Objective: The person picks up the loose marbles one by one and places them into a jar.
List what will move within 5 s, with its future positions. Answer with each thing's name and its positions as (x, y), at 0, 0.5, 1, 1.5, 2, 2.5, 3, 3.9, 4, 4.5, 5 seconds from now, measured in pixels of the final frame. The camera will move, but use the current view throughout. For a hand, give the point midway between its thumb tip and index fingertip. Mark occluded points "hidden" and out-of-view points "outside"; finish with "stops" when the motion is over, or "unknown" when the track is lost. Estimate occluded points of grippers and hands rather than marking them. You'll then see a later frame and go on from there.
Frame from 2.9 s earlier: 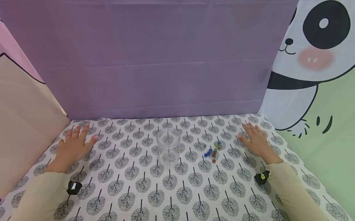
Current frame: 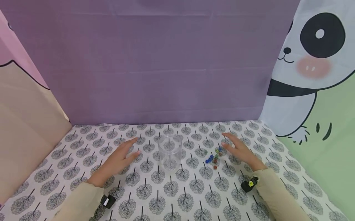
left hand: (136, 143) (143, 143) (150, 145) (155, 145) (160, 146) (164, 147) stops
right hand: (217, 137) (216, 139) (215, 146) (215, 149) stops

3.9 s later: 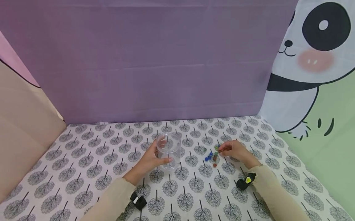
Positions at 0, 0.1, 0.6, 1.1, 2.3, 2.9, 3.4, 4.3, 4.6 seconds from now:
amber glass marble: (220, 152) (220, 152) (220, 151) (220, 150) (209, 147) (204, 146) (201, 146) (195, 146) (194, 145)
right hand: (213, 151) (213, 151) (214, 150) (213, 149) (203, 146) (198, 145) (195, 146) (189, 145) (188, 144)

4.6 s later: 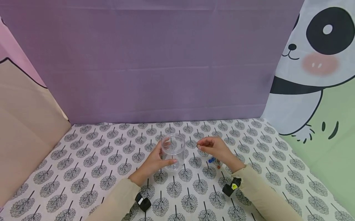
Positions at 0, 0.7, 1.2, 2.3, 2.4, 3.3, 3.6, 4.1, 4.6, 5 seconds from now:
amber glass marble: (199, 146) (195, 144) (193, 142) (189, 140) (188, 140) (184, 141) (183, 140) (182, 140) (182, 140) hidden
right hand: (192, 145) (189, 143) (187, 142) (183, 140) (182, 140) (179, 141) stops

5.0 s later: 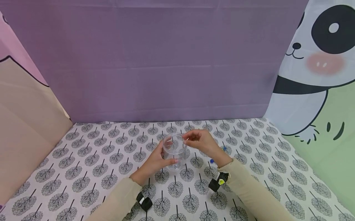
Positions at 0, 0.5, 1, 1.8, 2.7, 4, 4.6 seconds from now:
right hand: (179, 140) (183, 140) (190, 142) (204, 143) (213, 142) (218, 145) (218, 146)

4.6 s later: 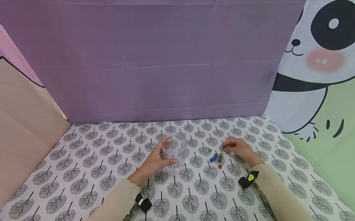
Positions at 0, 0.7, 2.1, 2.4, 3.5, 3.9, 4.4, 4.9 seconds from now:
blue glass marble: (225, 147) (225, 147) (225, 146) (221, 143) (209, 142) (205, 142) (199, 142) (196, 140)
right hand: (217, 146) (217, 147) (217, 143) (215, 143) (202, 143) (198, 143) (193, 142) (189, 141)

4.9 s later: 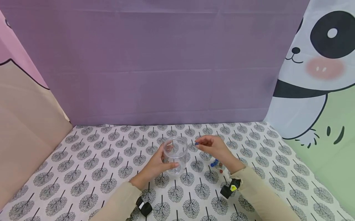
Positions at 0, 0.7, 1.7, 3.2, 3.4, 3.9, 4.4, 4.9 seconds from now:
blue glass marble: (197, 144) (191, 141) (186, 141) hidden hidden hidden hidden hidden
right hand: (190, 144) (186, 142) (180, 141) (179, 142) (179, 142) (181, 142) (184, 143) (186, 146)

